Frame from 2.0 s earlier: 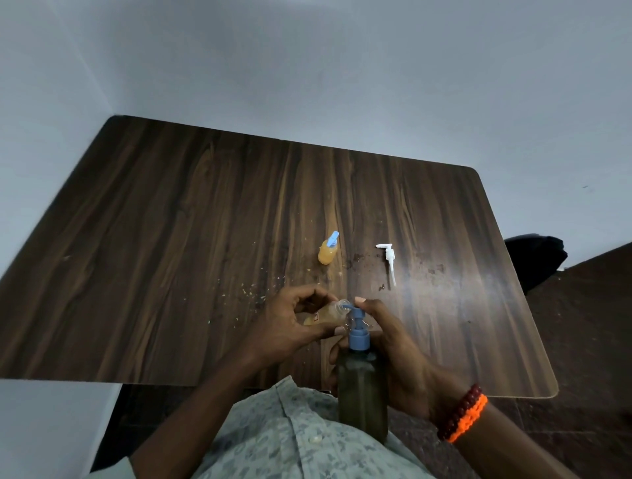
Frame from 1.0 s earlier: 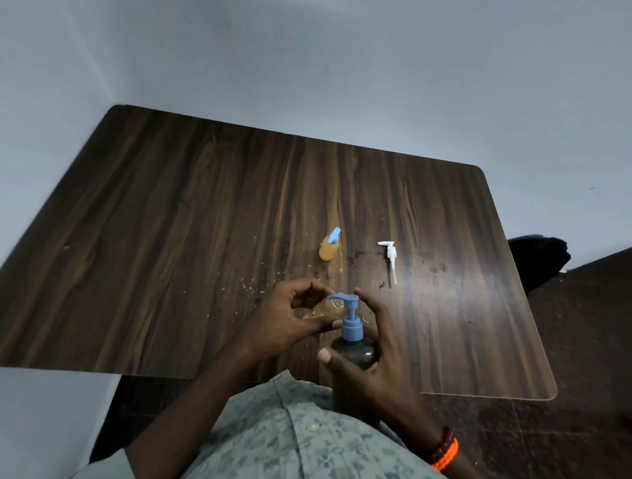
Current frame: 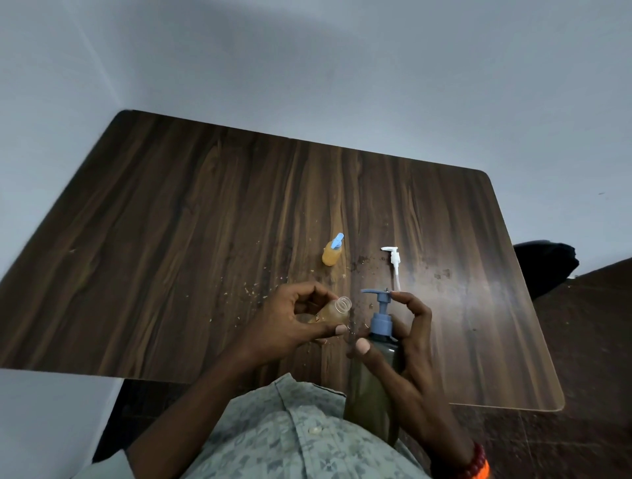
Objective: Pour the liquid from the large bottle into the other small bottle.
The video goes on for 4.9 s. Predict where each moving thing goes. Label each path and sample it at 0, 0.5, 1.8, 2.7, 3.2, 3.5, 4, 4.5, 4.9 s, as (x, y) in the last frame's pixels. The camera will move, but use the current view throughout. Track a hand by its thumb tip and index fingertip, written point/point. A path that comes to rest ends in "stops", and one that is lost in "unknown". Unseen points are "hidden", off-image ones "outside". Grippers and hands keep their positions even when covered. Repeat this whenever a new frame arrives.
right hand: (363, 345)/(391, 294) (347, 355)/(387, 292) (337, 350)/(364, 297) (336, 349)/(361, 298) (334, 350)/(361, 294) (336, 343)/(357, 305) (336, 345)/(356, 299) stops

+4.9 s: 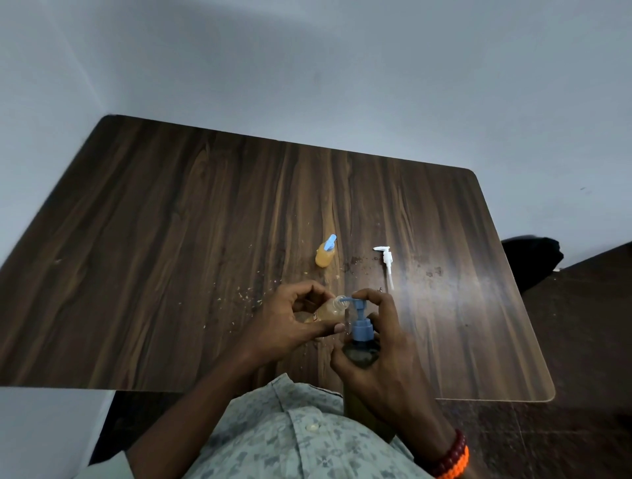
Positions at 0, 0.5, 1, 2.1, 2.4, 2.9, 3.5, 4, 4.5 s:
right hand: (329, 351)/(352, 298) (330, 352)/(357, 298) (333, 348)/(356, 308) (327, 355)/(352, 303) (331, 348)/(353, 312) (333, 347)/(354, 311) (330, 350)/(358, 297) (332, 348)/(354, 304) (349, 352)/(354, 304)

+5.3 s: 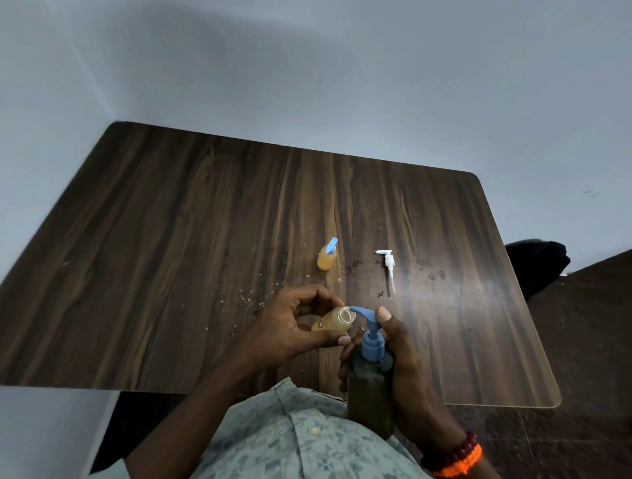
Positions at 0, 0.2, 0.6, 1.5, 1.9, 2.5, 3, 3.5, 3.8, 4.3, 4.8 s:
large green bottle with blue pump: (370, 383) (372, 385) (374, 385) (375, 384) (375, 383) (372, 380) (375, 384) (375, 388) (372, 378) (387, 351) (363, 339)
small clear bottle: (334, 322) (334, 320) (334, 320) (336, 321) (335, 321) (333, 318) (336, 319) (333, 324) (330, 320) (323, 309) (324, 285)
left hand: (344, 336)/(341, 308) (347, 334)/(342, 308) (350, 334)/(344, 307) (348, 335)/(344, 307) (345, 337)/(343, 309) (347, 333)/(342, 305) (349, 334)/(344, 307) (348, 338)/(344, 311) (344, 336)/(340, 308) (334, 322)/(329, 296) (337, 302)/(330, 275)
right hand: (375, 314)/(342, 326) (376, 317)/(344, 328) (379, 313)/(344, 326) (379, 319)/(344, 326) (374, 318)/(345, 341) (371, 315)/(343, 348) (370, 317)/(340, 336) (371, 322)/(342, 337) (383, 333)/(345, 338) (362, 339)/(421, 248) (333, 335)/(359, 267)

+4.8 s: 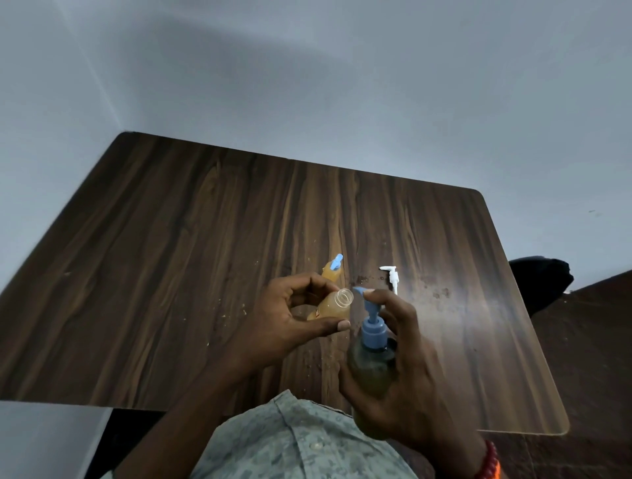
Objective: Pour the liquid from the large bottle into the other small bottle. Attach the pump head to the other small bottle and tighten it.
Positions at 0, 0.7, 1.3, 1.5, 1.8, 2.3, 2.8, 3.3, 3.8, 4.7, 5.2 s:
large green bottle with blue pump: (373, 368) (367, 379) (371, 383) (369, 382) (368, 338) (274, 251) (268, 263) (273, 267) stops
small clear bottle: (332, 306) (332, 314) (335, 321) (334, 318) (313, 316) (257, 329) (261, 320) (323, 309) (388, 309) (429, 313) (434, 315)
white pump head with tube: (393, 277) (393, 277) (393, 277) (393, 277) (393, 277) (393, 277) (393, 277) (393, 277) (396, 273) (519, 259) (482, 283)
left hand: (345, 325)/(338, 295) (347, 329)/(340, 300) (350, 334)/(344, 304) (349, 333)/(343, 302) (328, 330)/(321, 301) (271, 351)/(262, 321) (278, 341)/(266, 311) (346, 328)/(332, 298) (411, 324)/(387, 300) (449, 326)/(431, 299) (457, 331)/(435, 299)
right hand: (340, 361)/(369, 292) (336, 376)/(361, 307) (340, 379)/(366, 321) (331, 390)/(368, 305) (330, 347)/(357, 307) (249, 259)/(275, 237) (249, 270)/(270, 243) (345, 316)/(350, 309) (391, 263)/(404, 265) (527, 266)/(540, 236) (487, 293)/(497, 262)

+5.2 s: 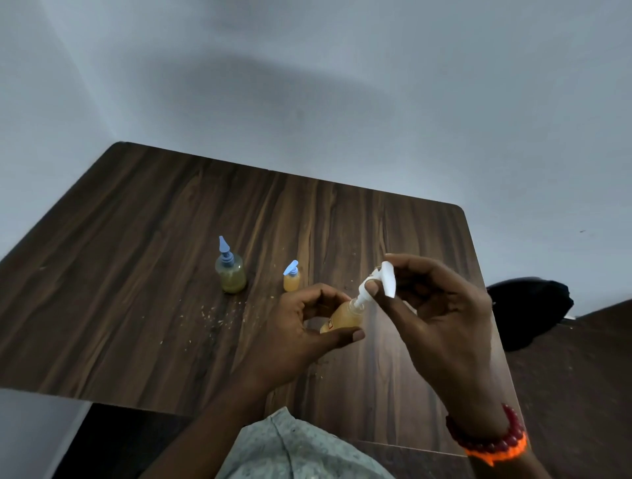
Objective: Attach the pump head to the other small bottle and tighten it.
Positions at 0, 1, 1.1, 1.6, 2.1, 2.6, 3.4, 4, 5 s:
small clear bottle: (344, 318) (340, 313) (338, 311) (333, 310) (330, 308) (325, 306) (325, 298) (327, 294) (340, 286)
white pump head with tube: (373, 284) (354, 294) (352, 291) (351, 288) (343, 286) (339, 278) (336, 271) (337, 278) (346, 279)
left hand: (361, 334)/(350, 303) (355, 322)/(348, 291) (353, 321)/(345, 293) (347, 321)/(339, 293) (344, 319)/(336, 292) (337, 308)/(338, 285) (333, 299)/(337, 272) (337, 296)/(336, 270) (238, 271)/(206, 261)
right hand: (375, 294)/(388, 265) (353, 310)/(371, 254) (348, 309)/(365, 257) (333, 306)/(366, 240) (333, 303)/(371, 238) (330, 293)/(341, 265) (325, 279)/(332, 276) (317, 291)/(331, 276) (337, 283)/(345, 284)

